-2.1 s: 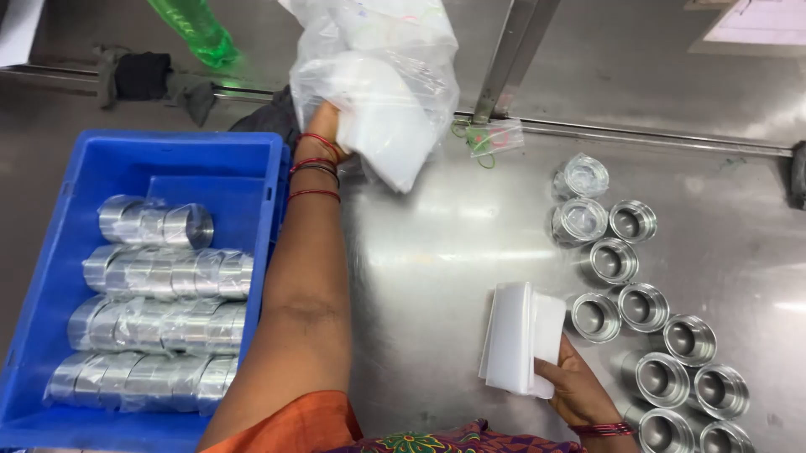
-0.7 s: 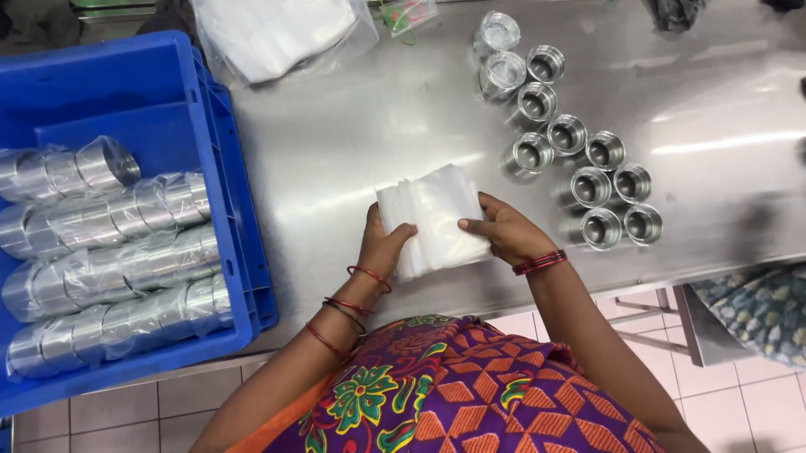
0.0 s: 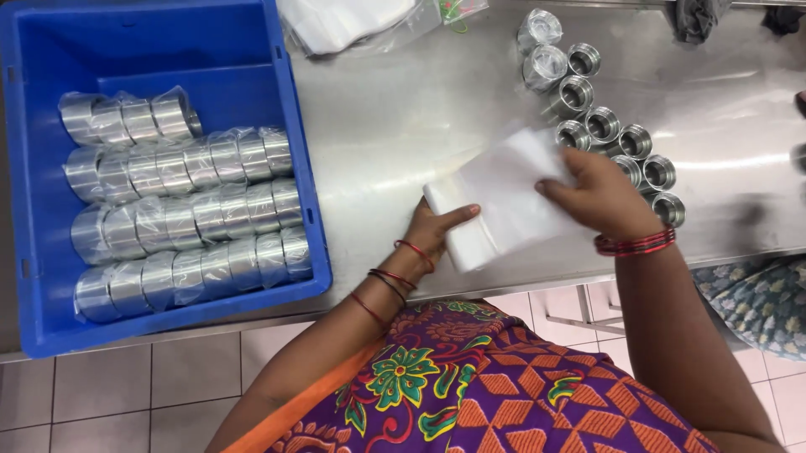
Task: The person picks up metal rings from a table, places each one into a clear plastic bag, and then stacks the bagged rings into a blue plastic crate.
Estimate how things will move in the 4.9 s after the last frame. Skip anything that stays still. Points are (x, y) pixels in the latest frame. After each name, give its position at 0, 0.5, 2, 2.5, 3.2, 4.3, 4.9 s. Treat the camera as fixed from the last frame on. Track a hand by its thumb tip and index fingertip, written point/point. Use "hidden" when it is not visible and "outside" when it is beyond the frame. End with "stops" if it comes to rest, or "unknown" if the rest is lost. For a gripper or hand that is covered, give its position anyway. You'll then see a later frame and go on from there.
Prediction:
stack of small clear plastic bags: (501, 201) (426, 224) (419, 237) stops
shiny metal ring: (572, 136) (572, 136) (546, 233) (504, 210) (444, 108) stops
shiny metal ring: (576, 93) (576, 93) (576, 93) (576, 93) (585, 130) (511, 206) (504, 127)
left hand: (476, 211)/(457, 187) (374, 235)/(389, 237) (523, 205)/(519, 200) (475, 215)/(478, 193) (489, 238)/(484, 238) (478, 219)/(477, 191) (486, 239)/(484, 235)
right hand: (541, 187)/(539, 170) (467, 220)/(456, 224) (519, 242)/(512, 201) (494, 224)/(498, 203) (529, 149)/(593, 104) (487, 220)/(493, 203) (500, 166)/(498, 124)

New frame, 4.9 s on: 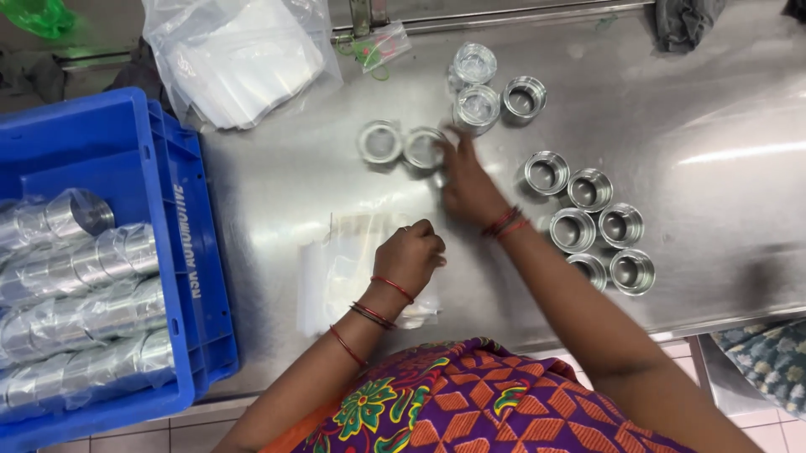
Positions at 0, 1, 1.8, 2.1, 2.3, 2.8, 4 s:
shiny metal ring: (424, 148) (416, 128) stops
shiny metal ring: (524, 97) (426, 236) (468, 165) (452, 153) stops
shiny metal ring: (547, 174) (547, 174) (547, 174) (518, 188) (475, 244) (466, 231) (452, 189)
shiny metal ring: (572, 230) (572, 230) (572, 230) (572, 230) (572, 230) (572, 230) (557, 216)
left hand: (442, 260)/(440, 256) (444, 218)/(439, 211) (438, 266)/(435, 258) (434, 240)/(435, 239) (435, 237)/(436, 230) (451, 231)/(450, 222) (447, 252)/(444, 252)
right hand: (448, 182)/(434, 142) (432, 251)/(429, 209) (477, 210)/(469, 165) (513, 224)/(503, 180) (472, 252)/(472, 211) (439, 244)/(452, 207) (543, 235)/(571, 197)

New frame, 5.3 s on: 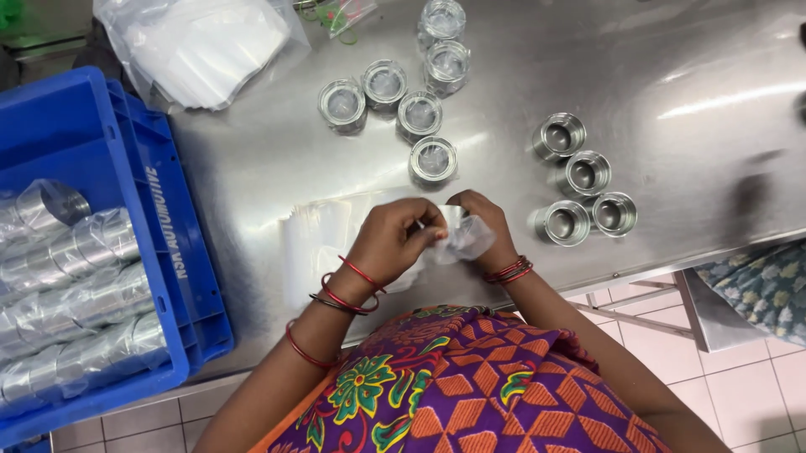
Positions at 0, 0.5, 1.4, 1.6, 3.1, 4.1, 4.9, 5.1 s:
shiny metal ring: (453, 224) (454, 211) (480, 124) stops
shiny metal ring: (562, 133) (562, 133) (456, 231) (457, 248) (477, 167) stops
shiny metal ring: (565, 223) (565, 223) (565, 223) (565, 223) (464, 240) (468, 228) (527, 161) (527, 161)
shiny metal ring: (587, 172) (587, 172) (587, 172) (587, 172) (587, 172) (587, 172) (470, 245) (474, 250)
left hand: (445, 239)/(439, 223) (439, 225)/(434, 202) (443, 233)/(445, 226) (464, 226)/(463, 221) (436, 237)/(432, 233) (440, 241)/(440, 219) (443, 238)/(441, 233) (466, 239)/(465, 231)
right hand: (440, 226)/(447, 208) (453, 228)/(461, 207) (466, 230)/(468, 204) (450, 287)/(435, 213) (468, 241)/(479, 216) (477, 238)/(478, 220) (466, 240)/(481, 214) (476, 291)/(454, 203)

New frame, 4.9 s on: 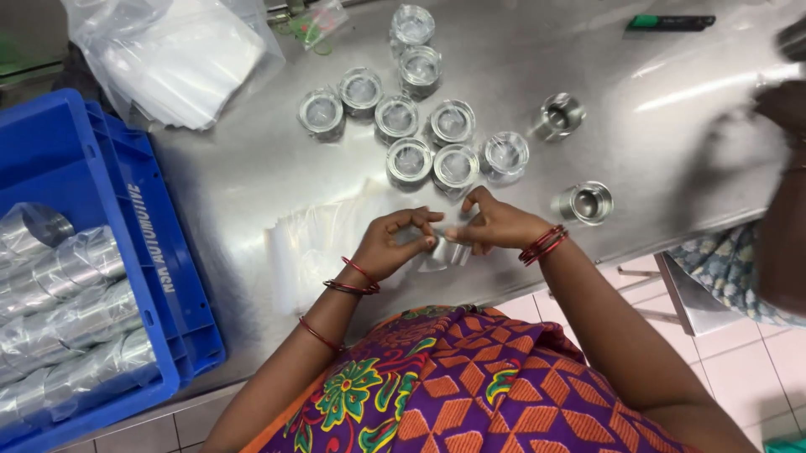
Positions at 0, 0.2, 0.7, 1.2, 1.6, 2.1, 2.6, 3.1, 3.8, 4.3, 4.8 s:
shiny metal ring: (450, 247) (449, 254) (431, 229) (465, 203) (457, 172) stops
shiny metal ring: (588, 203) (588, 203) (588, 203) (588, 203) (565, 211) (453, 237) (446, 225) (454, 230) (505, 209) stops
shiny metal ring: (562, 115) (562, 115) (562, 115) (562, 115) (562, 115) (562, 115) (562, 115) (562, 115) (569, 104) (558, 91) (558, 145)
left hand: (430, 240)/(428, 235) (449, 240)/(448, 232) (420, 235)/(418, 216) (409, 247)/(414, 246) (425, 236)/(425, 236) (432, 244)/(428, 240) (438, 241)/(433, 216) (445, 247)/(438, 224) (413, 250)/(415, 247) stops
right hand: (453, 239)/(467, 212) (466, 290)/(435, 204) (442, 259)/(436, 222) (469, 230)/(469, 208) (558, 226)/(566, 195) (469, 245)/(463, 215) (438, 235)/(453, 216) (447, 244)/(460, 228) (504, 128)/(560, 91) (522, 115)/(548, 81) (578, 166)/(501, 131)

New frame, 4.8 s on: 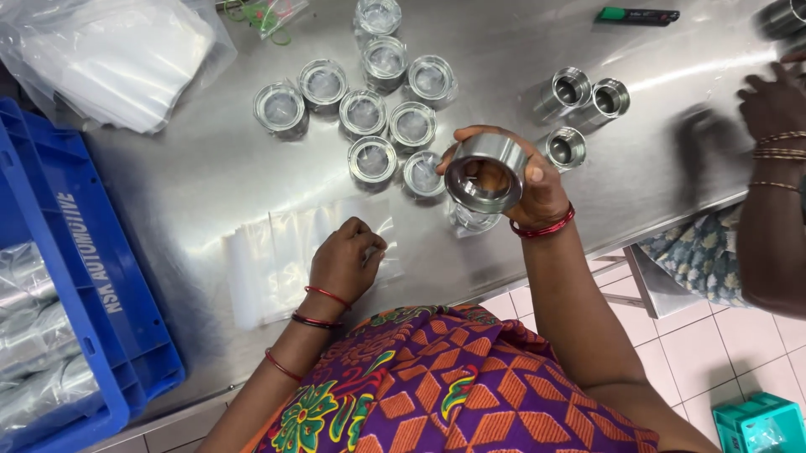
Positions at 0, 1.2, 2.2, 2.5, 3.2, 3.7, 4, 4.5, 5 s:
shiny metal ring: (485, 172) (537, 205) (507, 221) stops
shiny metal ring: hidden (518, 82) (476, 145) (483, 179) (476, 218) (465, 209) (541, 194) (563, 205) (562, 188)
left hand: (381, 253)/(382, 250) (379, 253)/(379, 249) (367, 253)/(366, 249) (369, 253)/(368, 249) (368, 253)/(368, 249) (369, 252)/(368, 249) (371, 251)/(370, 247) (371, 251)/(371, 246) (365, 252)/(364, 248)
right hand: (533, 172)/(458, 134) (522, 224)/(529, 182) (494, 185)/(452, 100) (525, 223)/(454, 137) (511, 234)/(458, 178) (495, 254)/(447, 180) (541, 230)/(528, 175) (544, 233)/(570, 185) (536, 213)/(559, 164)

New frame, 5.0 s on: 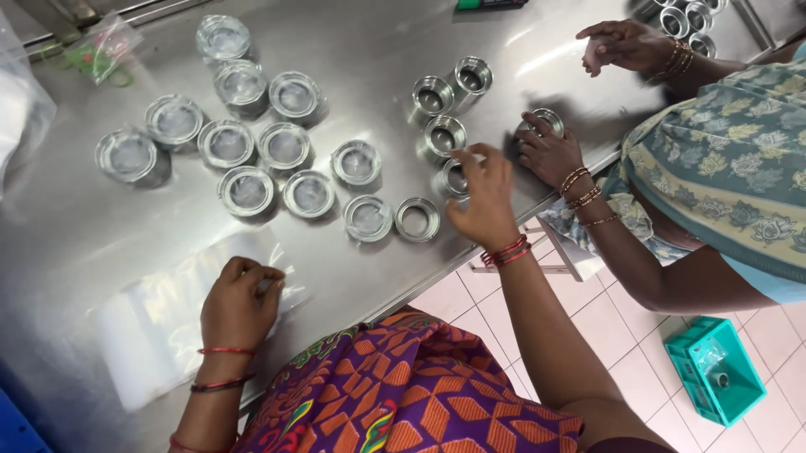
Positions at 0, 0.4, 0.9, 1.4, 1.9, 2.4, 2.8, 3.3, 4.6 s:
shiny metal ring: (246, 191) (246, 191) (211, 210) (177, 200) (154, 203) stops
shiny metal ring: (355, 164) (355, 164) (320, 161) (282, 125) stops
shiny metal ring: (309, 195) (309, 195) (272, 198) (234, 175) (210, 176) stops
shiny metal ring: (368, 219) (368, 219) (319, 225) (273, 183) stops
shiny metal ring: (416, 220) (398, 224) (352, 199) (332, 164) (312, 162) stops
shiny metal ring: (457, 179) (458, 182) (458, 182) (458, 182) (458, 182) (458, 182) (458, 182) (342, 213) (342, 222)
left hand: (283, 283)/(282, 279) (341, 271)/(303, 214) (333, 251)/(286, 193) (290, 226)/(244, 178) (262, 308)/(261, 292) (261, 301)/(257, 290) (263, 278)/(258, 268) (272, 280)/(263, 271) (265, 275)/(258, 266)
right hand: (449, 204)/(457, 153) (384, 278)/(389, 174) (346, 240)/(330, 150) (332, 204)/(347, 131) (348, 264)/(343, 211) (393, 226)/(395, 195) (401, 213)/(418, 174) (361, 197)/(389, 152) (422, 177)/(414, 142)

